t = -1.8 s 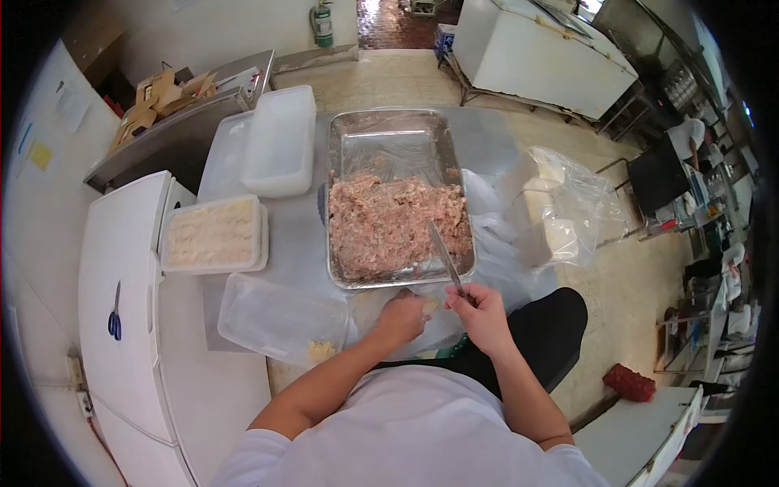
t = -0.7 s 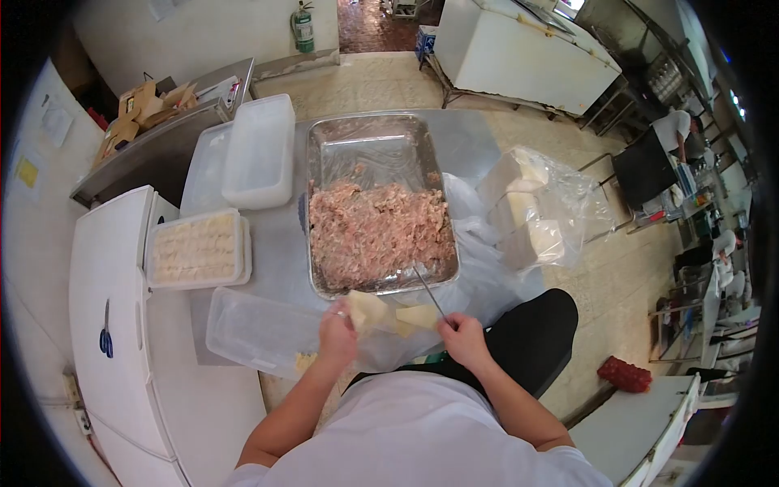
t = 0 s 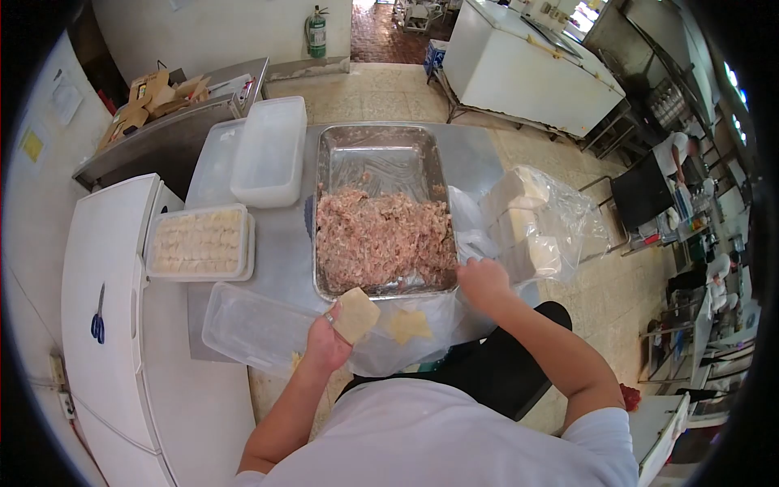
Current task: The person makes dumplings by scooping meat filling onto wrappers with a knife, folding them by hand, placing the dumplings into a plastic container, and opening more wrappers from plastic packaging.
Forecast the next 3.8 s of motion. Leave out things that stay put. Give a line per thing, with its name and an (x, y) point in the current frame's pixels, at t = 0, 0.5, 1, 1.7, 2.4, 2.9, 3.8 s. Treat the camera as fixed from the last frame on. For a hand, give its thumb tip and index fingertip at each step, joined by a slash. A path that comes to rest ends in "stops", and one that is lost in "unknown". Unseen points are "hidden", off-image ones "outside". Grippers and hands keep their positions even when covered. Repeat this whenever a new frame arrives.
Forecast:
metal knife: (450, 273) (444, 283) (412, 292) (385, 295) (374, 310) (386, 290) (379, 283)
yellow dumpling wrapper: (354, 315) (350, 313) (353, 298) (347, 275) (339, 295) (355, 314) (272, 334)
left hand: (334, 303)/(355, 296) (330, 301)/(352, 292) (330, 285)/(356, 279) (321, 266)/(342, 259) (352, 317)/(353, 304) (382, 332)/(369, 319) (284, 331)/(282, 343)
right hand: (468, 279)/(466, 275) (470, 288)/(472, 290) (446, 309)/(430, 296) (423, 323)/(405, 302) (404, 329)/(387, 318) (394, 330)/(393, 322) (383, 322)/(384, 327)

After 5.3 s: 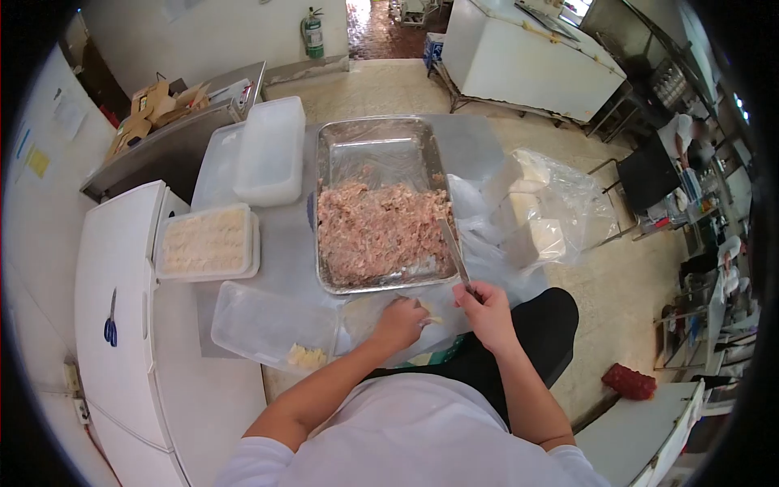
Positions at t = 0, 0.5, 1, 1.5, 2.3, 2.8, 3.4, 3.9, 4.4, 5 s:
metal knife: (455, 256) (455, 260) (446, 266) (444, 259) (434, 265) (415, 278) (396, 288) (437, 268) (434, 271) (419, 275)
yellow dumpling wrapper: (430, 317) (392, 304) (364, 299) (357, 300) (354, 302) (343, 299) (351, 276) (333, 275) (341, 283) (338, 284)
left hand: (424, 322)/(425, 317) (387, 291)/(394, 292) (348, 292)/(363, 287) (339, 286)/(357, 282) (336, 288)/(354, 284) (323, 285)/(342, 279) (326, 270)/(342, 262) (304, 265)/(323, 257) (317, 272)/(333, 267) (313, 271)/(331, 266)
right hand: (459, 291)/(457, 300) (474, 266)/(473, 264) (474, 269)/(475, 272) (465, 262)/(467, 266) (456, 268)/(457, 269) (447, 282)/(434, 281) (434, 311)/(415, 295) (467, 283)/(455, 273) (459, 273)/(459, 274) (452, 279)/(436, 277)

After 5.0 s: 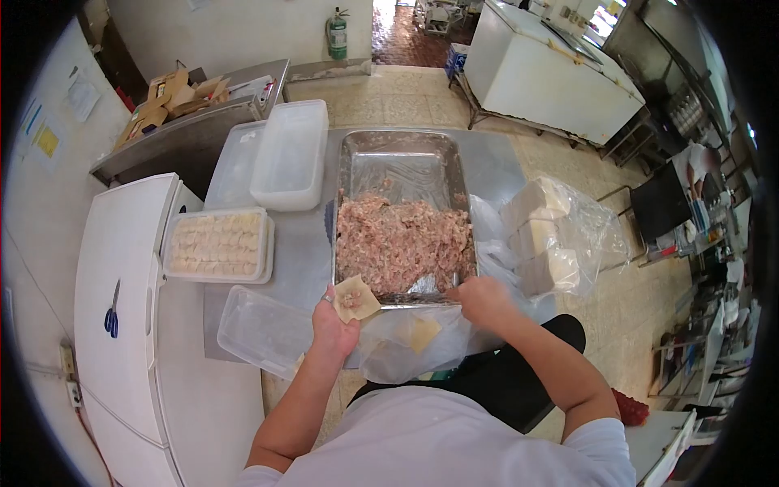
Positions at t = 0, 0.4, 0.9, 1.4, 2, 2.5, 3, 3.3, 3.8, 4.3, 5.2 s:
metal knife: (436, 297) (438, 293) (408, 301) (386, 308) (389, 314) (386, 332) (390, 318) (384, 327) (366, 320) (369, 319) (380, 308)
yellow dumpling wrapper: (354, 300) (350, 302) (329, 298) (349, 288) (360, 280) (345, 320) (367, 342) (346, 344) (275, 341) (289, 355) hidden
left hand: (329, 284)/(348, 281) (325, 288)/(344, 283) (305, 289)/(319, 280) (323, 279)/(346, 271) (344, 292)/(351, 282) (363, 336)/(352, 322) (392, 355)/(377, 346) (368, 346)/(367, 344) (288, 343)/(280, 348) (288, 359)/(281, 361) (328, 324)/(311, 329)
right hand: (469, 303)/(453, 300) (468, 298)/(467, 298) (439, 306)/(428, 303) (426, 336)/(407, 317) (402, 335)/(391, 324) (439, 349)/(418, 335) (388, 345)/(387, 343) (377, 335)/(374, 336) (379, 344)/(379, 347) (387, 344)/(383, 344) (395, 334)/(396, 343)

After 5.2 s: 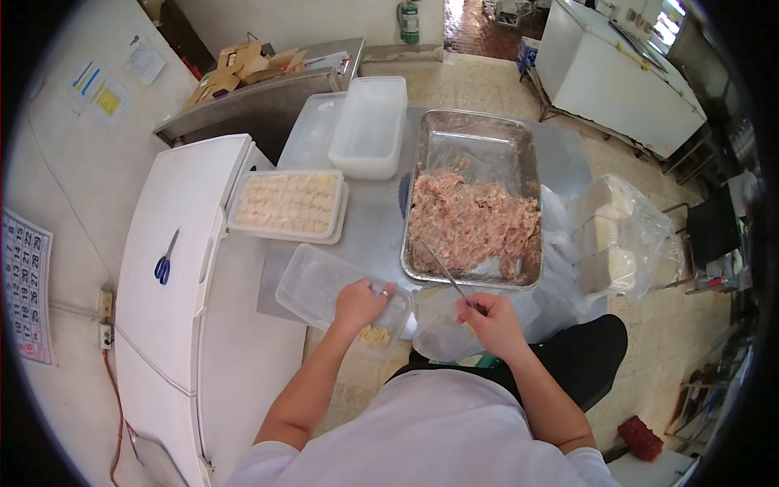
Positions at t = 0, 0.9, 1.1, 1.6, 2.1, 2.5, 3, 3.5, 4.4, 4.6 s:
metal knife: (449, 278) (510, 283) (513, 293) (535, 268) (530, 275) (512, 280) (489, 268) (485, 267) (517, 274) (520, 275)
yellow dumpling wrapper: hidden (489, 312) (488, 310) (472, 295) (454, 287) (440, 266) (468, 251) (450, 243) (431, 265) (426, 262)
left hand: (392, 291)/(373, 294) (479, 319)/(478, 315) (477, 316)/(479, 313) (461, 288)/(459, 286) (436, 270)/(454, 268) (418, 254)/(438, 248) (443, 235)/(468, 228) (424, 228)/(447, 221) (412, 247)/(430, 245) (408, 245)/(429, 243)
right hand: (460, 305)/(459, 315) (514, 317)/(508, 321) (515, 325)/(509, 333) (562, 295)/(555, 282) (552, 288)/(552, 289) (540, 295)/(530, 292) (510, 304)/(505, 283) (516, 303)/(506, 279) (543, 285)/(540, 288) (550, 284)/(546, 285)

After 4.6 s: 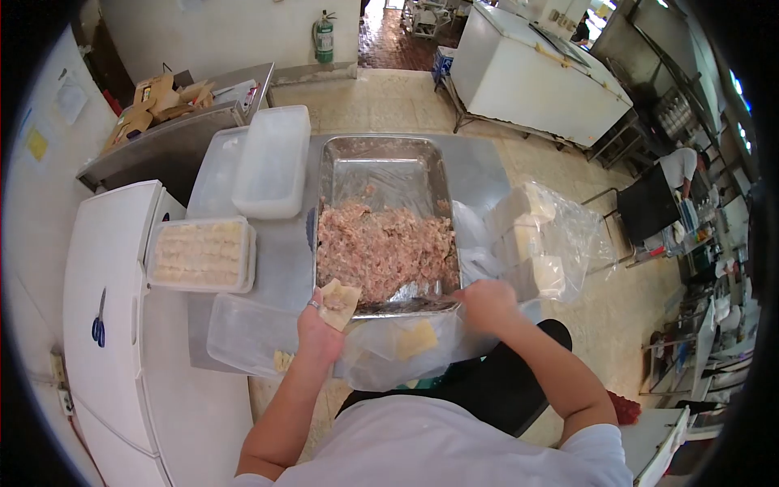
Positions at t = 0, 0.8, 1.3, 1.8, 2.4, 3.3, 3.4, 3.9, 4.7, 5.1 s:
metal knife: (438, 301) (416, 306) (394, 312) (384, 315) (382, 315) (445, 324) (420, 319) (407, 328) (375, 332) (374, 330)
yellow dumpling wrapper: (337, 303) (358, 303) (358, 295) (351, 292) (362, 295) (376, 317) (387, 332) (378, 356) (259, 337) (266, 355)
left hand: (316, 289)/(338, 284) (337, 288)/(359, 282) (329, 280)/(353, 276) (323, 274)/(347, 271) (335, 271)/(359, 272) (400, 331)/(387, 321) (413, 345)/(401, 339) (397, 364)/(394, 361) (270, 329)/(270, 345) (266, 357)/(258, 360)
right hand: (471, 306)/(468, 307) (452, 326)/(440, 315) (435, 344)/(417, 322) (417, 346)/(404, 330) (409, 344)/(400, 326) (456, 353)/(454, 333) (421, 354)/(421, 343) (402, 342)/(398, 342) (383, 355)/(380, 355) (384, 355)/(382, 355)

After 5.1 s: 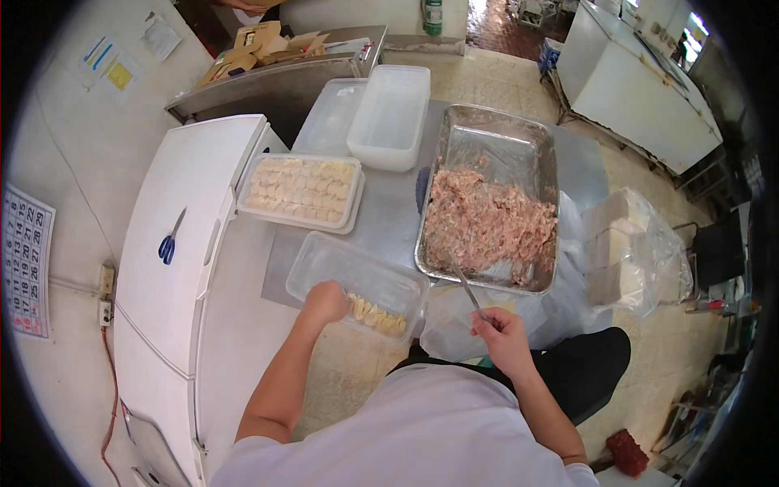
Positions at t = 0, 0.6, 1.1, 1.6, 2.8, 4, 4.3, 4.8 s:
metal knife: (471, 295) (485, 276) (524, 280) (534, 297) (547, 281) (525, 277) (529, 277) (545, 271)
yellow dumpling wrapper: hidden hidden (508, 316) (505, 311) (441, 282) (443, 267) (442, 266) (440, 271)
left hand: (348, 302)/(338, 303) (349, 298)/(342, 292) (501, 329)/(500, 322) (500, 313)/(498, 314) (427, 267)/(444, 263) (428, 250)/(447, 249) (425, 249)/(446, 248) (422, 254)/(442, 252)
right hand: (475, 321)/(472, 321) (493, 315)/(489, 318) (526, 318)/(522, 314) (530, 327)/(526, 329) (565, 295)/(565, 297) (553, 295)/(543, 284) (558, 295)/(551, 286) (559, 287)/(554, 281)

